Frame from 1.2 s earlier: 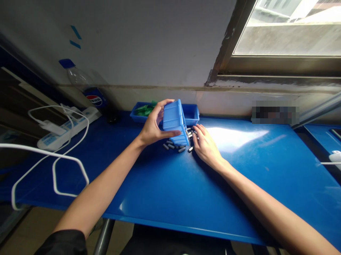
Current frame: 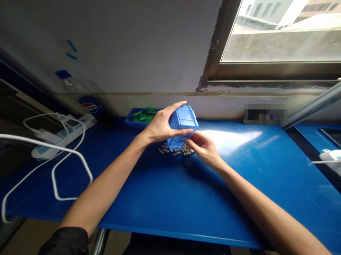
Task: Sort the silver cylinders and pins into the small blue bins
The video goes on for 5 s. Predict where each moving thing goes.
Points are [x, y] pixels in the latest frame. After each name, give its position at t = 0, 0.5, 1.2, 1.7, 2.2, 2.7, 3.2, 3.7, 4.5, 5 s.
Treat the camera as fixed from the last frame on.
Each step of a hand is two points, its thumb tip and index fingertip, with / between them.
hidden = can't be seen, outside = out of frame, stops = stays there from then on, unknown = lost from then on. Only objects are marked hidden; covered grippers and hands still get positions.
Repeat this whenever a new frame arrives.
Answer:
small blue plastic bin: [182, 125] [197, 122] [214, 121] [210, 119] stops
small blue plastic bin: [141, 118] [141, 118] [141, 118] [141, 118] [141, 118] [117, 115] [129, 118] [168, 116] [173, 124] [137, 118]
heap of small green plastic bags: [143, 115] [143, 115] [143, 115] [143, 115] [143, 115] [140, 112] [153, 115] [178, 119] [185, 141] [183, 140]
left hand: [192, 134]/[188, 103] [163, 106]/[174, 106] [184, 130]/[188, 124] [187, 132]/[189, 123] [151, 128]/[152, 132] [150, 129]/[150, 132] [150, 127]/[153, 121] [182, 133]/[166, 110] [179, 136]/[170, 109] [146, 116]/[138, 107]
right hand: [184, 141]/[183, 138] [205, 130]/[203, 127] [214, 129]/[209, 126] [205, 127]/[201, 122] [164, 128]/[159, 124] [148, 122]/[148, 125] [146, 125]/[150, 99] [185, 128]/[176, 119] [202, 130]/[199, 143] [181, 127]/[183, 127]

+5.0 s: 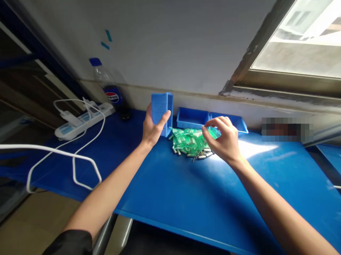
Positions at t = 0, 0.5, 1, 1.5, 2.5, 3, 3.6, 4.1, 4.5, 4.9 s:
small blue plastic bin: [162, 113] [145, 102] [157, 114] [162, 113] stops
small green plastic bag: hidden hidden hidden hidden hidden hidden hidden hidden [220, 124] [216, 130]
right hand: [203, 128]/[203, 129] [161, 115]/[163, 115] [170, 122]/[167, 120] [214, 118]/[210, 117] [228, 132]/[234, 147] [225, 135]/[227, 141] [223, 138]/[222, 136] [224, 137]/[222, 136] [222, 135]/[230, 122] [215, 137]/[219, 135]

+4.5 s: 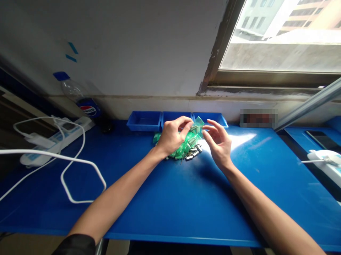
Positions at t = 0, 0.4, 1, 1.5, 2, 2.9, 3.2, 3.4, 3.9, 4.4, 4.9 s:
small green plastic bag: [198, 124] [195, 131] [177, 123] [174, 128] [163, 126] [144, 122] stops
small green plastic bag: hidden hidden hidden hidden [197, 131] [200, 129] [197, 129] [190, 125] [146, 115] hidden hidden
small green plastic bag: hidden hidden hidden hidden hidden hidden hidden hidden hidden [193, 136] [188, 128]
left hand: [193, 123]/[193, 126] [193, 135]/[193, 130] [176, 126]/[176, 120] [172, 129]/[172, 126] [158, 120]/[160, 116] [191, 151]/[194, 142] [190, 132]/[189, 121] [188, 131]/[187, 124] [151, 114]/[150, 112] [189, 142]/[189, 126] [186, 137]/[184, 131]
right hand: [203, 133]/[208, 121] [197, 137]/[200, 134] [178, 131]/[181, 133] [176, 134]/[177, 135] [187, 130]/[185, 131] [205, 126]/[202, 124] [204, 124]/[203, 123] [198, 125]/[199, 120] [192, 137]/[202, 135] [196, 135]/[199, 129] [195, 131]/[197, 125]

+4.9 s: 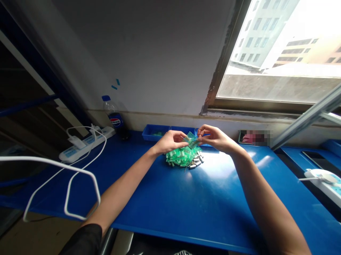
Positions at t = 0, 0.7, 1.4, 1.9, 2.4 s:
small green plastic bag: hidden hidden [196, 140] [190, 139] [166, 129]
left hand: [190, 146]/[189, 141] [170, 132]/[173, 130] [185, 141]/[187, 137] [193, 146]/[189, 146] [166, 132]/[169, 127]
right hand: [197, 141]/[198, 137] [200, 148]/[202, 147] [202, 140]/[201, 137] [196, 142]/[199, 133] [195, 147]/[201, 146]

